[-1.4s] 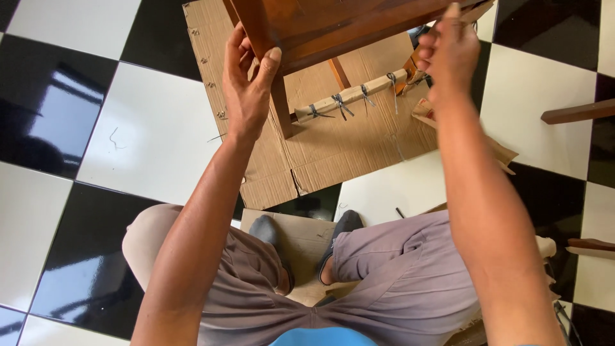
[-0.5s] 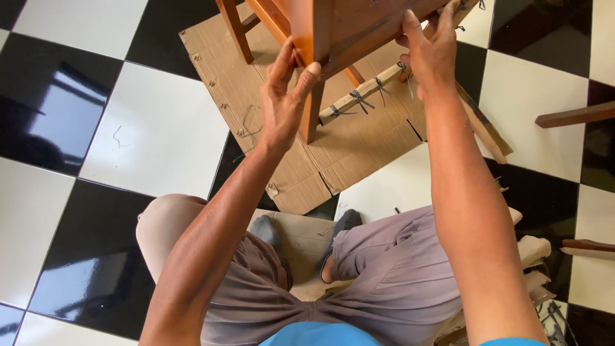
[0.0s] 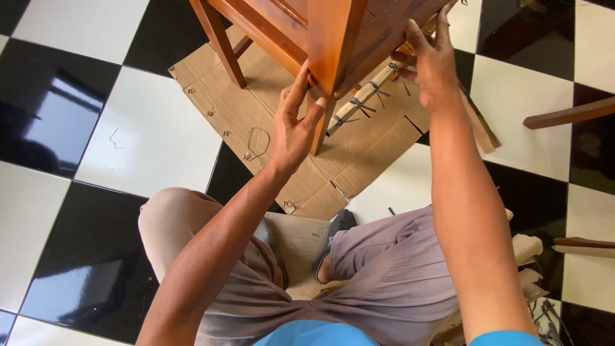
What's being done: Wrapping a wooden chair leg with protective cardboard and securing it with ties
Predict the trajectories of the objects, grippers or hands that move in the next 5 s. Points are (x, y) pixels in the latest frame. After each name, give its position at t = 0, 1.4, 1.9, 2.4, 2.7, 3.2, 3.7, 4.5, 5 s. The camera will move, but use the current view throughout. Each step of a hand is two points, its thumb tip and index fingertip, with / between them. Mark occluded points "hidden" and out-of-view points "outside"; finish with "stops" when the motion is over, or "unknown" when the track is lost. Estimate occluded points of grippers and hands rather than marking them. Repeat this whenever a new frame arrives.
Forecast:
wooden chair: (336, 29) (317, 1) stops
cardboard strip with red and blue print: (476, 117) (476, 117) (476, 117) (460, 91) (471, 104) (456, 167) (423, 178) (413, 179) (414, 174)
cardboard strip with green print: hidden (446, 199) (446, 199) (446, 199) (446, 199) (446, 199) (446, 199) (442, 193) (417, 178)
left hand: (321, 103)/(306, 64) (415, 184)/(420, 173) (427, 200)/(436, 189) (420, 195)/(430, 184) (415, 187)/(422, 176) (427, 190)/(401, 185) (380, 193)/(378, 184) (368, 193)/(375, 180) (402, 184)/(397, 179)
right hand: (412, 26)/(439, 3) (444, 180)/(440, 174) (437, 172)/(440, 169) (451, 150)/(453, 148) (443, 163)/(437, 163) (408, 205)/(411, 201) (396, 202)/(395, 198) (407, 213)/(413, 207) (386, 202)/(397, 197)

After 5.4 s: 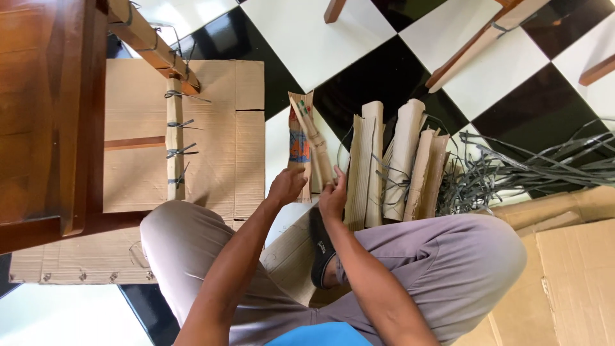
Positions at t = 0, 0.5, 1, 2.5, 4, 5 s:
cardboard strip with red and blue print: (299, 147) (297, 148) (301, 146) (323, 157) stops
cardboard strip with green print: (314, 144) (310, 151) (310, 151) (332, 160) stops
plain corrugated cardboard sleeve: (357, 171) (357, 171) (354, 169) (209, 200) (165, 254) (160, 258)
left hand: (305, 180)/(303, 170) (306, 188)/(305, 179) (310, 187)/(311, 176) (237, 197)/(238, 186) (214, 211)/(192, 210) (219, 215)/(196, 218)
right hand: (329, 182)/(334, 164) (335, 188)/(335, 182) (346, 192)/(347, 184) (267, 188)/(257, 185) (221, 215)/(218, 198) (225, 218)/(219, 193)

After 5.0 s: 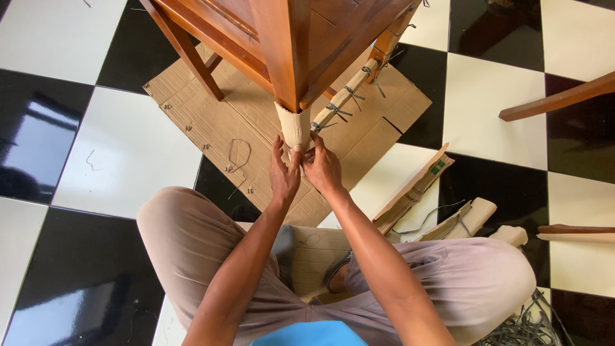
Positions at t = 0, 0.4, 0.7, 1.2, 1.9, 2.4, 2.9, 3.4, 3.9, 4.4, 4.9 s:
brown folded cardboard strip: (509, 252) (509, 252) (509, 252) (509, 252) (509, 252) (528, 291) (474, 200) (442, 213) (438, 213) (438, 215) (428, 211)
curled pale cardboard strip: (506, 236) (506, 236) (506, 236) (506, 236) (506, 236) (506, 236) (506, 236) (506, 236) (480, 248) (480, 240) (480, 240)
dark plastic tie: hidden hidden hidden hidden (446, 241) (446, 241) (446, 241) (446, 241) (444, 239) (457, 226) (475, 235)
left hand: (299, 148)/(279, 137) (291, 164)/(294, 162) (323, 179)/(323, 179) (367, 205)/(367, 198) (379, 221)/(377, 215) (376, 222)/(375, 216) (388, 221)/(384, 200) (375, 213)/(378, 194) (379, 219)/(375, 188) (379, 218)/(380, 197) (377, 214)/(381, 198)
right hand: (300, 155)/(310, 135) (300, 158)/(315, 140) (320, 169)/(331, 162) (374, 195)/(376, 196) (423, 252)/(440, 250) (431, 262)/(436, 257) (394, 210)/(405, 197) (437, 273)/(467, 262) (425, 252)/(428, 250) (438, 243)/(432, 248) (459, 261)/(460, 262)

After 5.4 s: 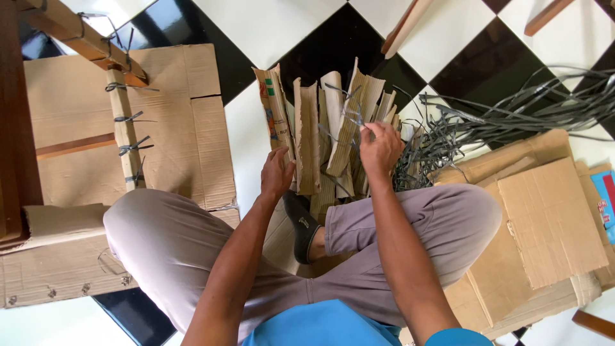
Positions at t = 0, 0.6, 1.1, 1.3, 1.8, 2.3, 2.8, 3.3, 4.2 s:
plain corrugated cardboard sleeve: (65, 223) (65, 223) (65, 223) (86, 271) (95, 252) (113, 235) (107, 236) (122, 230) (124, 226)
dark plastic tie: (354, 117) (226, 146) (178, 206) (164, 204) (167, 211) (136, 202) (123, 235) (118, 225) (117, 235)
left hand: (293, 162)/(288, 148) (254, 143)/(252, 134) (183, 203)/(184, 204) (166, 220)/(143, 234) (146, 209)/(92, 221) (163, 199)/(129, 207) (165, 198)/(129, 201) (98, 208)/(100, 191) (142, 227)/(142, 225)
right hand: (365, 127)/(365, 125) (256, 141)/(254, 141) (208, 185)/(211, 184) (202, 176)/(203, 174) (201, 183)/(196, 181) (153, 165)/(149, 156) (127, 224)/(118, 196) (136, 213)/(121, 180) (133, 208)/(136, 174)

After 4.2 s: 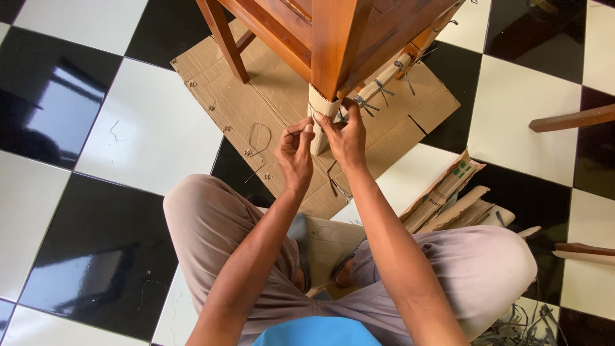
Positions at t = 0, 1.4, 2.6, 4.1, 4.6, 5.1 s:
left hand: (310, 125)/(309, 124) (320, 135)/(321, 135) (317, 137)/(316, 151) (321, 124)/(319, 117) (313, 120)/(310, 130) (301, 111)/(298, 124)
right hand: (317, 110)/(338, 96) (318, 123)/(318, 121) (324, 121)/(317, 115) (327, 121)/(322, 116) (336, 121)/(333, 115) (341, 113)/(343, 113)

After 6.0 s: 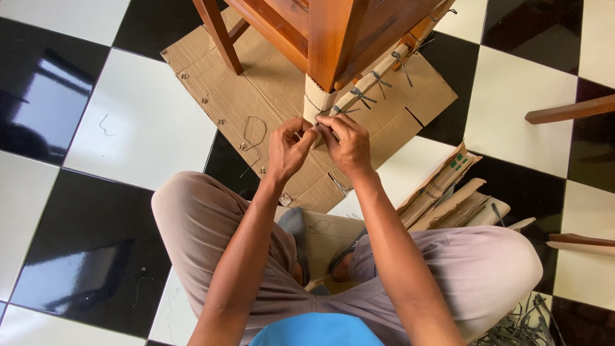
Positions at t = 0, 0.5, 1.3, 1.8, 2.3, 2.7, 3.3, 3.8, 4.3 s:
left hand: (312, 128)/(312, 139) (319, 114)/(316, 117) (316, 114)/(317, 119) (318, 119)/(315, 114) (315, 113)/(311, 111) (311, 103)/(310, 103) (303, 111)/(302, 106) (337, 184)/(336, 183) (353, 215)/(353, 214)
right hand: (320, 125)/(314, 120) (320, 124)/(320, 126) (323, 123)/(321, 119) (323, 125)/(317, 119) (321, 129)/(321, 129) (321, 131)/(323, 132) (323, 150)/(323, 150) (352, 178)/(351, 179) (424, 217)/(424, 214)

